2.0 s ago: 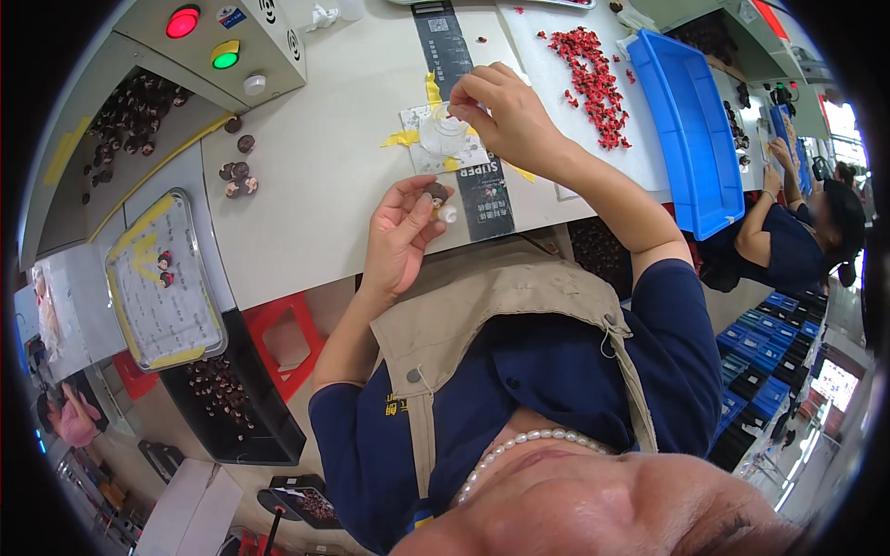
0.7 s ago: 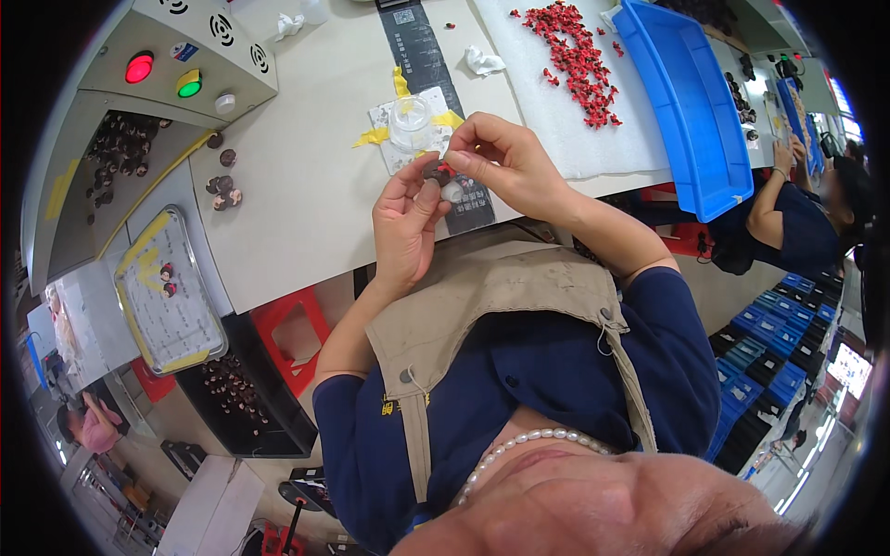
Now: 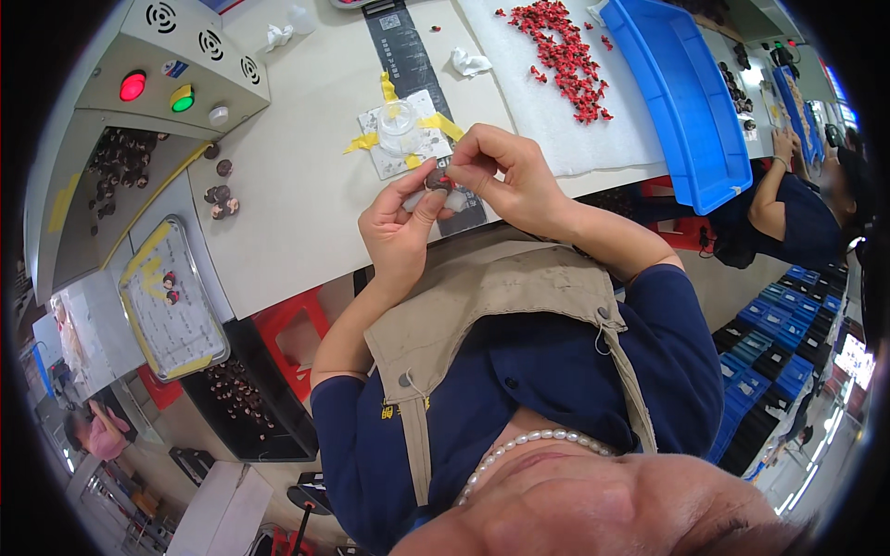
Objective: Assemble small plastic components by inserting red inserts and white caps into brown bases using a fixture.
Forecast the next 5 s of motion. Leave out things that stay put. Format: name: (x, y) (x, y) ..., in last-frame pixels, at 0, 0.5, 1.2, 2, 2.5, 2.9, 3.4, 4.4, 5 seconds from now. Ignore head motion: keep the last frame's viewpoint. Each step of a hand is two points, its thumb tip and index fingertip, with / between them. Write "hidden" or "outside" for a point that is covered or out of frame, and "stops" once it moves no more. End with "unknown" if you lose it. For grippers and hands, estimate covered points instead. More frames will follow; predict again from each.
brown-headed figurine: (438, 185) (442, 175) (269, 214) (148, 265) stops
brown-headed figurine: (211, 152) (211, 152) (211, 152) (207, 152) (281, 170) (402, 200) (392, 196) (423, 178) (412, 175)
small red insert: hidden hidden hidden hidden (474, 91) (408, 110) (398, 115) (422, 168) hidden
left hand: (439, 192)/(429, 160) (441, 179)/(437, 148) (250, 214)/(246, 198) (212, 149)/(200, 144) (291, 174)/(279, 146) (394, 200)/(398, 176) (390, 197)/(393, 171) (414, 181)/(411, 153) (418, 184)/(408, 151)
right hand: (454, 172)/(460, 167) (457, 168)/(462, 168) (541, 99)/(539, 92) (537, 73)/(539, 68) (481, 84)/(476, 84) (413, 102)/(418, 97) (405, 105)/(408, 103) (424, 157)/(430, 151) (432, 167)/(436, 164)

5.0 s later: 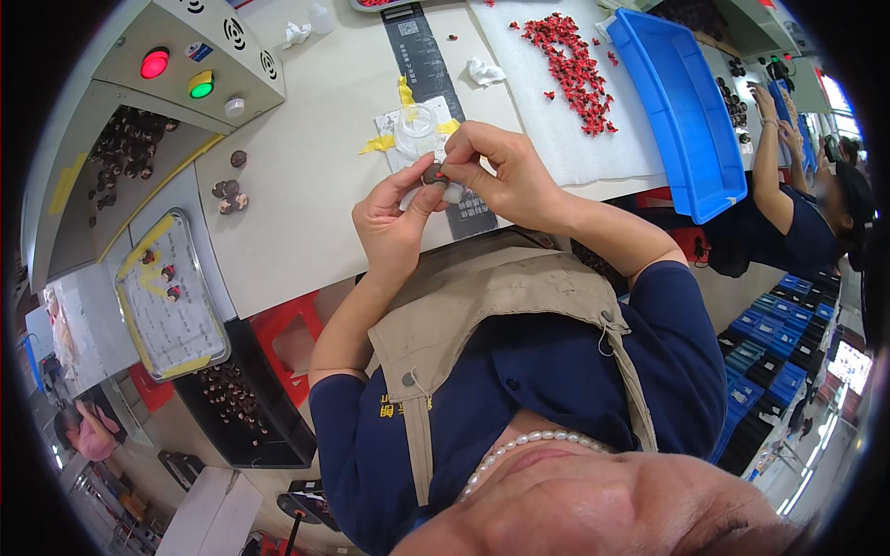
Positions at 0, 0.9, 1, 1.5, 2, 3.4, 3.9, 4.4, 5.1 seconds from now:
brown-headed figurine: (434, 175) (459, 168) (446, 175) (162, 312) (197, 349) stops
brown-headed figurine: (238, 158) (238, 158) (238, 158) (238, 158) hidden (413, 185) (407, 191) (410, 188) (440, 181)
small red insert: hidden hidden hidden hidden (548, 90) (460, 111) (427, 111) (416, 120) (436, 169)
left hand: (436, 185)/(427, 153) (433, 167)/(442, 150) (428, 170)/(435, 152) (169, 288)/(160, 293) (247, 153)/(244, 138) (411, 191)/(407, 160) (410, 197)/(408, 166) (411, 193)/(407, 168) (425, 185)/(422, 160)
right hand: (451, 169)/(456, 166) (456, 182)/(449, 151) (451, 189)/(443, 155) (495, 137)/(491, 121) (557, 99)/(552, 90) (469, 103)/(471, 100) (433, 102)/(440, 98) (428, 109)/(431, 107) (445, 161)/(450, 155)

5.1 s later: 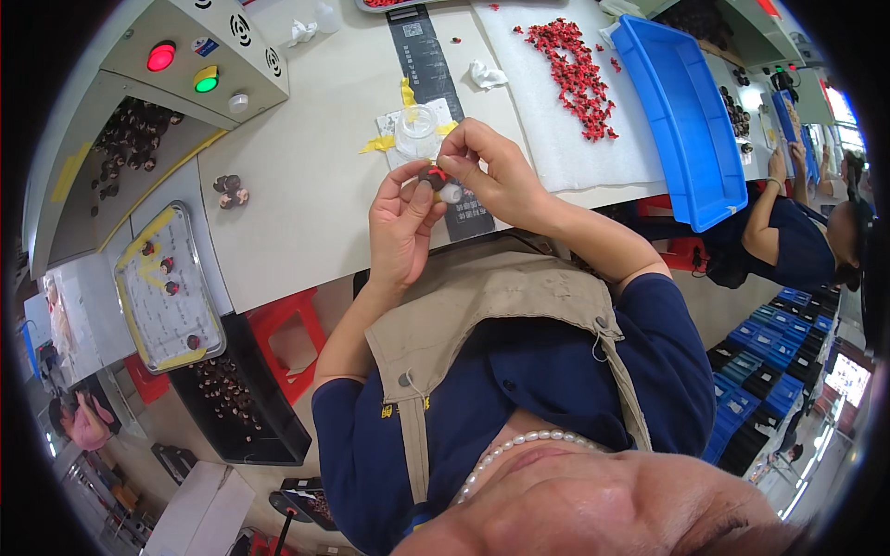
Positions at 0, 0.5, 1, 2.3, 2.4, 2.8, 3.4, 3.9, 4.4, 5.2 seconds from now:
brown-headed figurine: (438, 182) (437, 189) (450, 182) (158, 308) (158, 310) (159, 320) stops
brown-headed figurine: (221, 185) (221, 185) (221, 185) (221, 185) (221, 185) (220, 186) (346, 180) (426, 205) (421, 194) (441, 181)
small red insert: (435, 171) (442, 182) (453, 177) hidden hidden hidden hidden hidden hidden hidden
small red insert: hidden hidden hidden hidden hidden (529, 39) (492, 104) (436, 112) (439, 133) (442, 167)
left hand: (424, 186)/(422, 162) (433, 194)/(427, 165) (450, 189)/(447, 161) (162, 299)/(149, 304) (156, 283)/(141, 289) (216, 187)/(220, 165) (336, 178)/(337, 145) (414, 200)/(425, 178) (413, 197)/(418, 171) (431, 185)/(428, 159)
right hand: (444, 163)/(449, 157) (453, 173)/(455, 166) (467, 177)/(470, 169) (515, 30)/(521, 24) (517, 32)/(524, 27) (521, 24)/(529, 21) (499, 91)/(493, 92) (437, 105)/(439, 99) (436, 111)/(426, 108) (450, 154)/(454, 150)

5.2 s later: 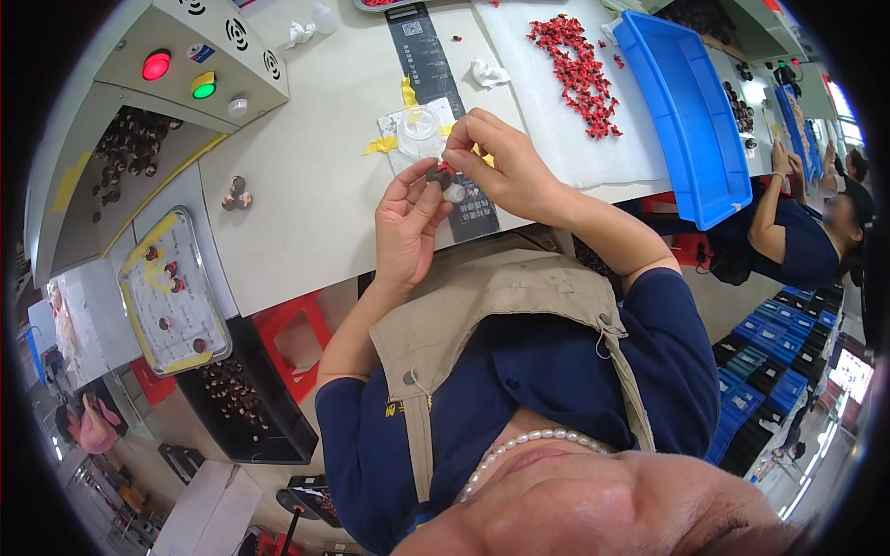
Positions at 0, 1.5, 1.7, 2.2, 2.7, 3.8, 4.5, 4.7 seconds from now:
brown-headed figurine: (444, 183) (489, 186) (415, 180) (165, 294) (177, 285) stops
brown-headed figurine: (243, 200) (243, 200) (243, 200) (243, 200) hidden (437, 187) (428, 193) (427, 191)
small red insert: (445, 167) hidden hidden hidden (181, 284) stops
small red insert: hidden hidden hidden hidden (543, 87) (481, 120) (423, 117) (416, 119)
left hand: (434, 187)/(430, 160) (469, 172)/(490, 162) (388, 177)/(398, 153) (164, 289)/(151, 293) (241, 170)/(235, 162) (416, 186)/(421, 162) stops
right hand: (453, 156)/(456, 152) (484, 196)/(489, 165) (510, 182)/(519, 147) (571, 101)/(573, 94) (554, 96)/(554, 87) (484, 109)/(481, 109) (427, 111)/(433, 106) (423, 117)/(425, 112)

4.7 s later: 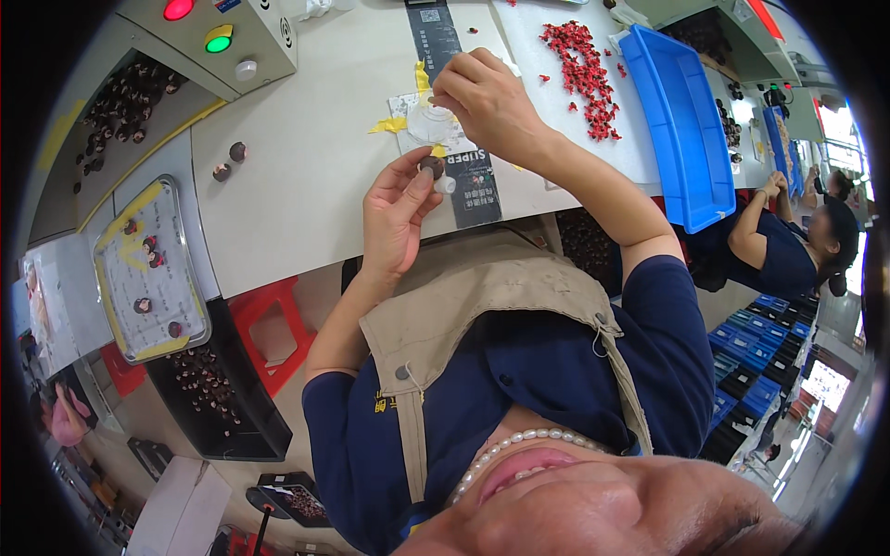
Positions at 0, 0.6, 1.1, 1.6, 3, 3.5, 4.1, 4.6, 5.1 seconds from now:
brown-headed figurine: (435, 172) (453, 165) (458, 168) (466, 162) (137, 273) (148, 292) stops
brown-headed figurine: (238, 152) (238, 152) (238, 152) (238, 152) (238, 152) (239, 148) (427, 184) (428, 169) (450, 154)
small red insert: (431, 100) (461, 154) (464, 161) hidden hidden hidden hidden hidden hidden
small red insert: hidden hidden hidden hidden hidden hidden (447, 94) (432, 100) (456, 141)
left hand: (423, 174)/(423, 148) (441, 168)/(441, 141) (454, 174)/(448, 147) (465, 171)/(458, 139) (144, 266)/(128, 264) (240, 157)/(238, 133) (413, 178)/(418, 156) (414, 171)/(415, 147) (424, 157)/(430, 131)
right hand: (438, 98)/(442, 94) (466, 140)/(473, 140) (475, 151)/(479, 149) (476, 159)/(484, 154) (573, 105)/(583, 101) (568, 94)/(569, 90) (453, 89)/(457, 84) (443, 93)/(449, 89) (461, 129)/(464, 130)

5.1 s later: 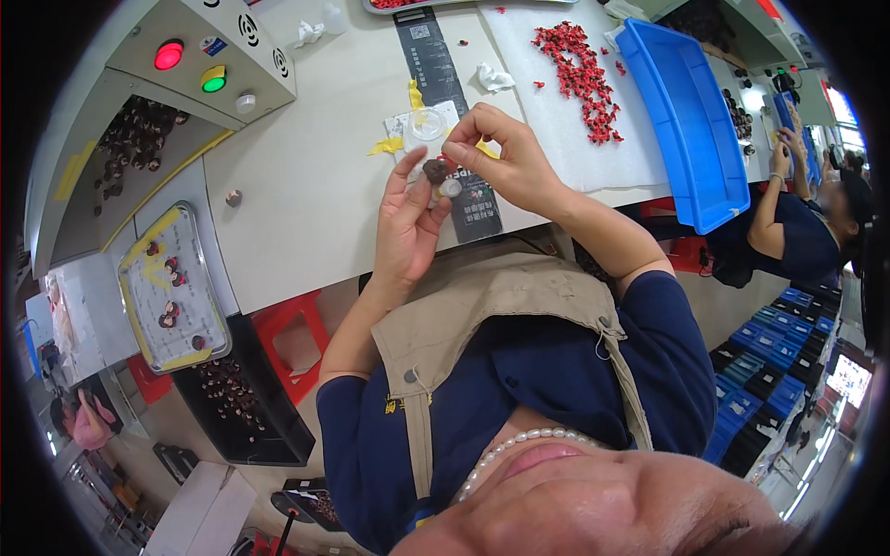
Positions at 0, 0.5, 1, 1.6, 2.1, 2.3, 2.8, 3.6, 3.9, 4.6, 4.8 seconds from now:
brown-headed figurine: (439, 175) (441, 176) (437, 174) (445, 168) (462, 156) (472, 158) (344, 163) (179, 291) stops
brown-headed figurine: (234, 197) (234, 197) (234, 197) (234, 197) (234, 197) (234, 197) (234, 197) (237, 206) (279, 193) (442, 189) (446, 192)
small red insert: hidden hidden hidden hidden hidden hidden hidden (568, 111) (551, 122) (526, 123) (522, 122)
left hand: (420, 177)/(425, 151) (425, 177)/(424, 156) (432, 180)/(424, 154) (449, 181)/(433, 152) (439, 156)/(453, 135) (443, 158)/(457, 136) (326, 172)/(316, 153) (241, 201)/(230, 189) (266, 199)/(266, 176) (419, 188)/(431, 164) (420, 187)/(435, 167)
right hand: (450, 149)/(455, 148) (445, 160)/(450, 156) (449, 163)/(454, 161) (458, 166)/(468, 163) (467, 166)/(471, 147) (473, 170)/(479, 148) (534, 137)/(537, 126) (567, 109)/(570, 106) (556, 111)/(554, 105) (538, 117)/(520, 114) (534, 118)/(516, 114)

